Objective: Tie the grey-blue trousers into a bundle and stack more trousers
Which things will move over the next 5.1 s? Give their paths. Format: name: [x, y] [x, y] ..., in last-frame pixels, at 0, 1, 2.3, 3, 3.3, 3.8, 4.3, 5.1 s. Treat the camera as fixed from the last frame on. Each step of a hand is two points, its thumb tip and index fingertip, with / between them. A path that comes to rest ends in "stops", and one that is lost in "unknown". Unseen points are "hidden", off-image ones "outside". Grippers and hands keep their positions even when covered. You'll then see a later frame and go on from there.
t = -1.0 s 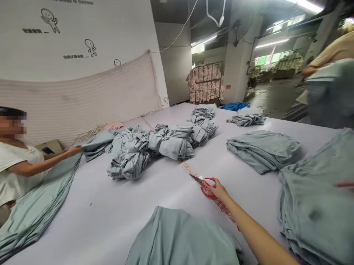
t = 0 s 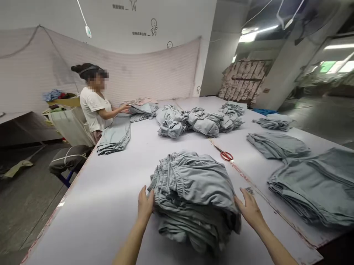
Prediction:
stack of folded grey-blue trousers: [195, 200] [178, 185] [178, 185] [178, 185] [178, 185] [178, 185] [186, 164] [197, 146]
grey-blue trousers: [198, 177] [189, 168] [155, 221] outside outside outside [207, 219] [232, 170]
grey-blue trousers: hidden hidden [190, 168] [190, 168] [190, 168] [190, 168] [190, 168] [189, 148]
left hand: [155, 192]/[147, 188] [173, 169]/[172, 171] unknown
right hand: [234, 196]/[235, 187] [223, 163]/[215, 160] [274, 225]/[264, 217] [288, 255]/[278, 240] [253, 248]/[250, 243] [254, 242]/[254, 241] [245, 199]/[241, 198] [189, 147]/[188, 144]

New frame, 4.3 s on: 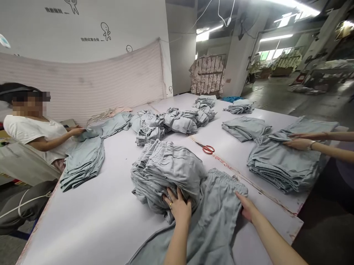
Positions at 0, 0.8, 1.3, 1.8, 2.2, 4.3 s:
grey-blue trousers: [202, 232] [210, 175] stops
grey-blue trousers: [173, 160] [171, 152] [175, 155] [185, 153] [176, 196] outside
left hand: [187, 200]/[177, 189] [176, 187]/[175, 186] [156, 155]/[149, 155] [153, 144]/[155, 144] [101, 222]/[106, 205] outside
right hand: [233, 192]/[229, 192] [169, 154]/[167, 152] [197, 151]/[195, 151] [214, 143]/[210, 142] [237, 169]/[231, 165] [216, 235]/[209, 220]

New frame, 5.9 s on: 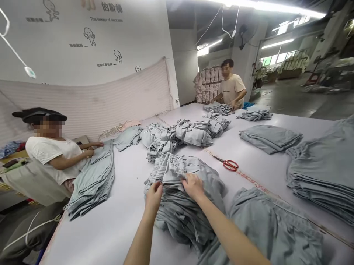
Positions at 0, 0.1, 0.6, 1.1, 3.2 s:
grey-blue trousers: [183, 171] [182, 174] [190, 172] [226, 237] outside
right hand: [184, 179]/[183, 176] [190, 176]/[187, 177] [199, 165]/[194, 166] [273, 193]/[253, 190] [311, 226]/[319, 212]

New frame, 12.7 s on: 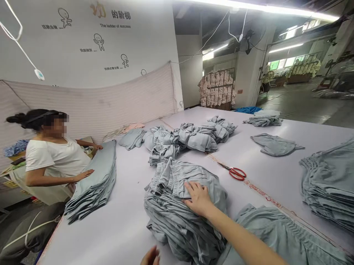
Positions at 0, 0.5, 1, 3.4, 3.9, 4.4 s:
grey-blue trousers: [192, 184] [190, 181] [189, 182] outside outside outside
right hand: [187, 198]/[185, 184] [209, 172]/[200, 175] [211, 174]/[206, 173] [330, 245]/[326, 241] unknown

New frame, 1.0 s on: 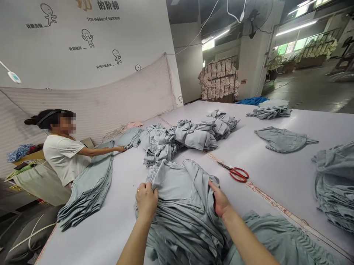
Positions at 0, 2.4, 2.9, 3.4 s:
grey-blue trousers: [183, 188] outside outside outside
right hand: [208, 179]/[203, 177] outside unknown

